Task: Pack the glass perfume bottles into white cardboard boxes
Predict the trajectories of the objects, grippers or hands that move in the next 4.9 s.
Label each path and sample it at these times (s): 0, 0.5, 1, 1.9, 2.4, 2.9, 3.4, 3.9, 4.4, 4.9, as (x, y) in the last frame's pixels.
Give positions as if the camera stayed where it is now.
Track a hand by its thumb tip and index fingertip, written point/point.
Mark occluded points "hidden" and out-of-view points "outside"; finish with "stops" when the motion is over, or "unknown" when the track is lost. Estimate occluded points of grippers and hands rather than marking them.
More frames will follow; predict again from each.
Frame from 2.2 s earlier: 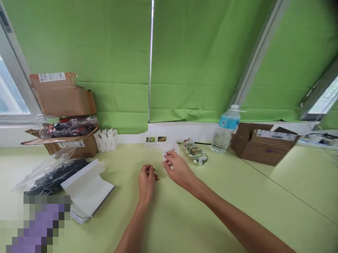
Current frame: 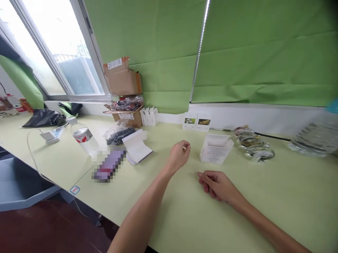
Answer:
white cardboard insert: (137, 145) (139, 145) (137, 145) (138, 145) (149, 143) (188, 166) (198, 177) (204, 177) stops
left hand: (190, 146)/(191, 145) (135, 138)/(134, 133) (128, 140)/(130, 137) (132, 142)/(132, 142) (146, 139)/(147, 135) (174, 159)/(180, 151) (187, 169)/(189, 158) (192, 174)/(197, 176) (282, 235)/(271, 245) (275, 227)/(265, 237)
right hand: (198, 173)/(202, 184) (198, 173)/(201, 184) (198, 173)/(201, 184) (198, 173)/(201, 185) (199, 173)/(201, 185) (203, 176)/(205, 186) (214, 177)/(218, 188) (286, 153)/(279, 157) (273, 156)/(271, 148) (274, 159)/(270, 154)

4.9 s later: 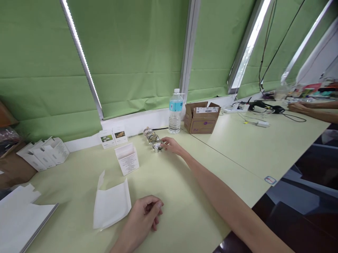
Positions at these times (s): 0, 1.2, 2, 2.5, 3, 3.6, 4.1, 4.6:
round glass perfume bottle: (158, 146) (155, 166) stops
right hand: (161, 145)/(160, 142) (167, 164)/(162, 162) (158, 155)/(158, 156) (155, 157)/(155, 159) (153, 157)/(155, 159) (153, 157)/(154, 161) (153, 158)/(154, 162) (158, 158)/(165, 165)

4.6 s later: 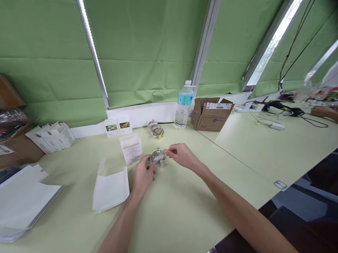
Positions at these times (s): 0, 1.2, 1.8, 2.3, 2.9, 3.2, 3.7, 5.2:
white cardboard insert: (111, 190) (111, 190) (111, 190) (111, 190) (111, 190) (113, 189) (129, 186) (148, 159)
left hand: (156, 162)/(154, 157) (157, 162)/(155, 158) (157, 162)/(155, 158) (156, 164)/(151, 153) (83, 173)/(84, 174) (102, 179)/(103, 189) (124, 182)/(122, 181) (129, 147)/(127, 140)
right hand: (164, 152)/(169, 159) (158, 150)/(157, 148) (159, 149)/(161, 158) (166, 147)/(163, 146) (154, 163)/(155, 172) (141, 178)/(136, 179) (145, 170)/(138, 179) (157, 161)/(153, 159)

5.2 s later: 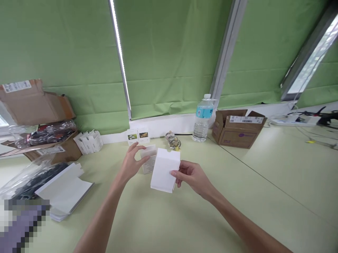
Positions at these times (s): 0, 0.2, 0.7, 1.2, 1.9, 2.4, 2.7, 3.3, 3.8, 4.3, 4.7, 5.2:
white cardboard insert: (165, 170) (165, 170) (149, 142) (151, 145) (152, 145) (152, 147) (151, 149) (150, 153) hidden hidden hidden hidden
round glass perfume bottle: (174, 171) (174, 171) (174, 171) (174, 171) (174, 171) (174, 171) (174, 171) (174, 171) (174, 171) (173, 171) (158, 150) (148, 152)
left hand: (148, 157)/(146, 150) (149, 156)/(148, 153) (147, 157)/(146, 152) (147, 158)/(143, 151) (147, 163)/(145, 157) (147, 163)/(145, 156) (146, 162)/(144, 155) (145, 162)/(146, 158) (144, 163)/(146, 160) stops
right hand: (174, 174)/(170, 171) (174, 173)/(171, 168) (156, 144)/(154, 139) (157, 149)/(157, 148) (158, 150)/(157, 148) (156, 146)/(155, 137) (156, 146)/(155, 145) (155, 159)/(153, 158) (176, 172)/(172, 162) (176, 172)/(171, 165) (162, 151)/(160, 146) (153, 156)/(151, 153)

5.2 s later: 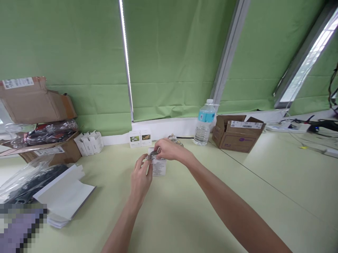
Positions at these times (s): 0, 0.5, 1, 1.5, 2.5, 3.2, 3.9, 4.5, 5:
left hand: (151, 166)/(153, 163) (151, 166)/(154, 162) (151, 166)/(154, 163) (152, 166)/(154, 162) (156, 166)/(153, 156) (156, 167)/(152, 156) (153, 164)/(150, 153) (152, 158)/(154, 155) (152, 161)/(154, 156)
right hand: (159, 159)/(157, 156) (161, 159)/(158, 160) (160, 159)/(157, 165) (167, 148)/(170, 157) (163, 154)/(161, 142) (163, 155)/(160, 153) (164, 159)/(161, 158) unknown

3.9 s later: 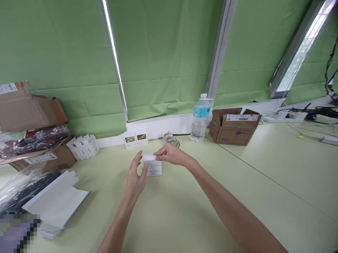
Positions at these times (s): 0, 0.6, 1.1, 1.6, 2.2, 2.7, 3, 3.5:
white printed perfume box: (153, 166) (154, 166) (154, 166) (152, 165) (151, 163) (144, 163) (136, 159) (130, 144)
left hand: (147, 164)/(143, 153) (145, 159)/(148, 155) (146, 161)/(148, 157) (148, 168)/(145, 156) (147, 167)/(148, 167) (142, 168)/(141, 160) (127, 162)/(125, 160) (128, 163)/(130, 164)

